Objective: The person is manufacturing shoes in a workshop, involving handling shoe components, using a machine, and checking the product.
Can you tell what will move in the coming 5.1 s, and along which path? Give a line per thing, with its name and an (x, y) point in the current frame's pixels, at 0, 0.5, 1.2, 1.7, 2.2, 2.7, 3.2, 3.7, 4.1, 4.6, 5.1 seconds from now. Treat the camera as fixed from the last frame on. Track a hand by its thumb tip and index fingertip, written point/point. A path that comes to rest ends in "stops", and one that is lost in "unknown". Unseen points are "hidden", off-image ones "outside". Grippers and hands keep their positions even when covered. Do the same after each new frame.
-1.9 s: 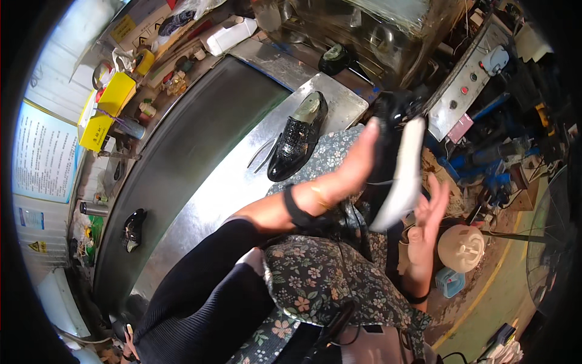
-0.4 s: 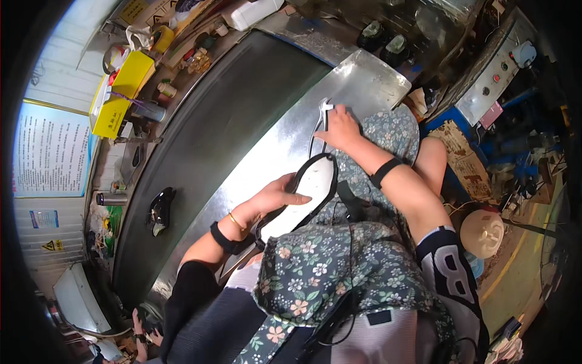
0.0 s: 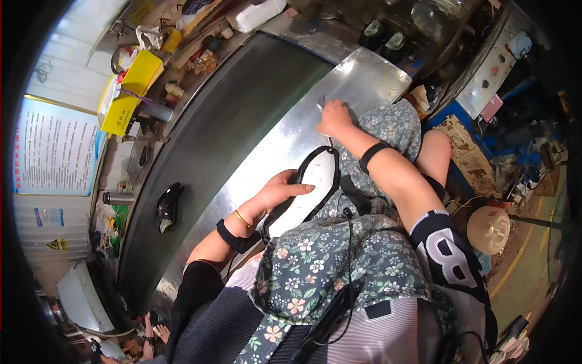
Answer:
black patent shoe on a last: (305, 193) (333, 184) (400, 198) (398, 194) (397, 192) (398, 192) (407, 194) (411, 200) (404, 201) (412, 197) (396, 183)
metal lasting pliers: (326, 120) (389, 102) (441, 218) (443, 200) (439, 196) (440, 191) (438, 206) (438, 214) (456, 203) (427, 125) (335, 117)
left hand: (312, 190)/(309, 179) (336, 190)/(339, 162) (406, 209)/(415, 185) (410, 201)/(412, 184) (413, 199)/(409, 180) (412, 199)/(408, 177) (407, 208)/(416, 168) (433, 206)/(424, 199) (426, 204)/(426, 181) (398, 212)/(419, 180) (343, 199)/(361, 167)
right hand: (324, 122)/(329, 109) (384, 95)/(379, 95) (433, 243)/(433, 252) (433, 220)/(431, 234) (432, 209)/(427, 223) (431, 205)/(429, 221) (429, 219)/(436, 219) (431, 222)/(439, 218) (443, 218)/(445, 228) (421, 156)/(423, 151) (386, 156)/(380, 143)

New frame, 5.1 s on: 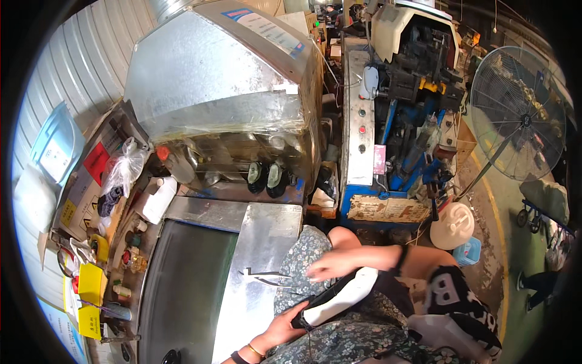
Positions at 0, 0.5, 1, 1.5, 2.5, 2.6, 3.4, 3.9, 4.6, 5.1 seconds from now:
black patent shoe on a last: (336, 298) (357, 259) (444, 113) (440, 119) (436, 97) (437, 97) hidden hidden hidden (449, 126)
black patent shoe on a last: (172, 358) (172, 358) (172, 358) (172, 358) (172, 358) (172, 358) (172, 358) (173, 360) (223, 307) (344, 301)
left hand: (308, 333)/(304, 303) (314, 249)/(304, 233) (326, 305)/(327, 293) (327, 302)/(326, 293) (324, 302)/(324, 295) (324, 303)/(323, 295) (217, 329)/(208, 328) (174, 338)/(168, 342) (249, 328)/(215, 303) (320, 242)/(335, 249)
right hand: (317, 283)/(307, 275) (383, 287)/(373, 255) (447, 128)/(453, 109) (432, 144)/(440, 120) (431, 113)/(437, 95) (431, 112)/(437, 94) (396, 178)/(391, 169) (361, 246)/(360, 232) (286, 248)/(281, 231) (326, 281)/(322, 258)

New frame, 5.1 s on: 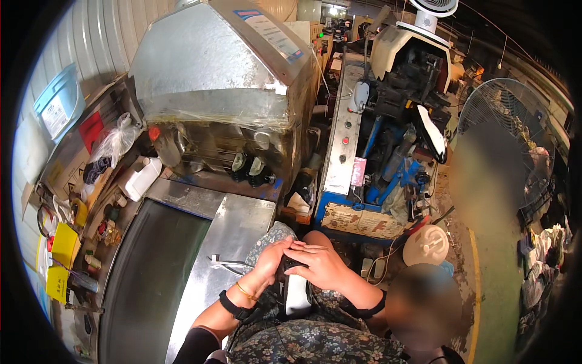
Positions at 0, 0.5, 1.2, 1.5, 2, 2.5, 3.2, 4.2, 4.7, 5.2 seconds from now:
black patent shoe on a last: (431, 133) (431, 133) (431, 133) (431, 133) (431, 133) (431, 133) (431, 133) (427, 139) (294, 261) (286, 274)
black patent shoe on a last: (296, 282) (287, 272) (289, 276) (281, 273) (277, 273) (279, 273) (278, 280) (215, 270) stops
left hand: (287, 236)/(300, 245) (282, 249)/(276, 231) (285, 251)/(280, 237) (261, 247)/(262, 254) (258, 263)/(258, 263) (269, 236)/(264, 238) (277, 296)/(279, 286) (273, 259)/(269, 246) (271, 213)/(285, 216) (273, 227)/(285, 234)
right hand: (287, 272)/(285, 249) (297, 264)/(297, 264) (292, 269)/(295, 262) (282, 264)/(284, 251) (288, 258)/(285, 252) (276, 222)/(273, 227) (282, 221)/(274, 233) (420, 158)/(435, 142) (317, 296)/(322, 261) (296, 250)/(299, 246)

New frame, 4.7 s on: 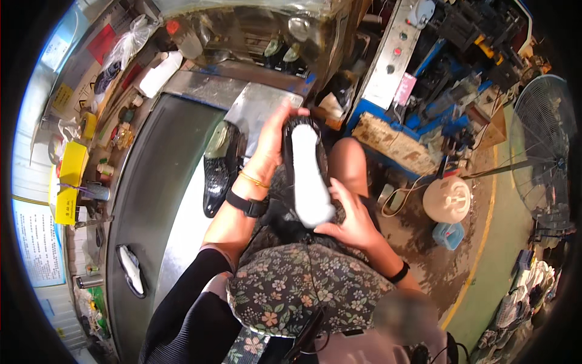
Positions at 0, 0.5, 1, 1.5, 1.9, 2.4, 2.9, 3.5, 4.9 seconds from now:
black patent shoe on a last: (307, 171) (301, 184) (311, 183) (297, 187) (301, 183) (358, 208) (264, 78) (241, 62) (241, 62)
black patent shoe on a last: (222, 167) (222, 167) (222, 167) (222, 167) (222, 167) (222, 167) (225, 162) (343, 109) (493, 73)
left hand: (293, 106)/(309, 114) (294, 125)/(306, 135) (304, 130)/(313, 138) (285, 134)/(296, 138) (282, 131)/(294, 134) (311, 178)/(315, 156) (234, 162)/(215, 144) (295, 170)/(295, 140) (270, 185)/(273, 179)
right hand: (326, 218)/(342, 178) (316, 157)/(320, 152) (324, 155)/(325, 151) (311, 150)/(305, 141) (316, 140)/(298, 141) (383, 190)/(378, 184) (269, 79)/(273, 73) (366, 144)/(377, 109) (473, 80)/(482, 69)

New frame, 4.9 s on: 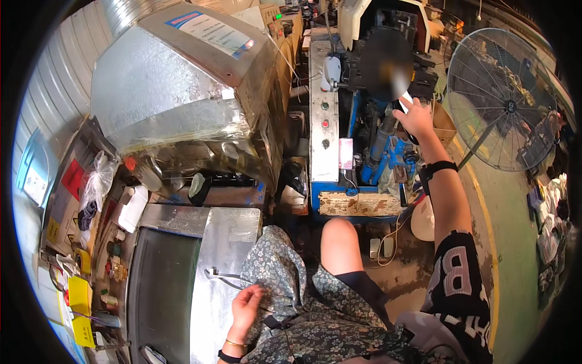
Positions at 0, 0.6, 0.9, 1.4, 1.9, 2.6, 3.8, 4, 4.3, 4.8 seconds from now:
black patent shoe on a last: (406, 102) (396, 77) (401, 95) (408, 130) stops
black leather shoe with white insole: (153, 356) (153, 356) outside (122, 348) (273, 308) (266, 293) (252, 299) (241, 304) (242, 306) (259, 302)
left hand: (260, 293)/(260, 287) (183, 344)/(178, 342) outside (180, 339)/(183, 336) (276, 290)/(276, 267) (263, 252)/(258, 241) (238, 262)/(252, 262) (244, 264)/(238, 274) (255, 291)/(243, 280) (263, 256)/(267, 252)
right hand: (396, 114)/(400, 97) (395, 96)/(402, 83) (345, 221)/(344, 213) (269, 230)/(262, 226) (299, 325)/(287, 304) (295, 275)/(292, 275) (271, 277)/(277, 263) (262, 285)/(269, 264) (270, 293)/(279, 267) (287, 254)/(282, 246)

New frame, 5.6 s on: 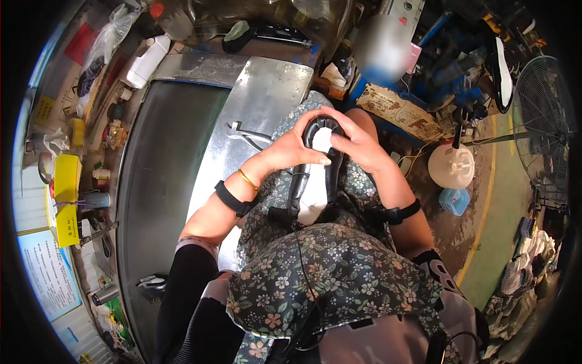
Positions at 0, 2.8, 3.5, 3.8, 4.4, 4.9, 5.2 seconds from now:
black leather shoe with white insole: (316, 170) (504, 72) stops
black leather shoe with white insole: (152, 287) (149, 280) (244, 186) (311, 199) (325, 142) (351, 147) (346, 167)
left hand: (329, 162)/(327, 112) (159, 265)/(149, 280) (277, 215)/(256, 162) (340, 163)/(331, 114) (334, 156)/(318, 114) (339, 124)/(331, 98) (320, 138)/(313, 118)
right hand: (329, 134)/(324, 111) (477, 300)/(512, 327) (335, 97)/(330, 77) (340, 153)/(328, 136) (328, 143)/(321, 123) (350, 159)/(343, 152) (335, 147)/(318, 158)

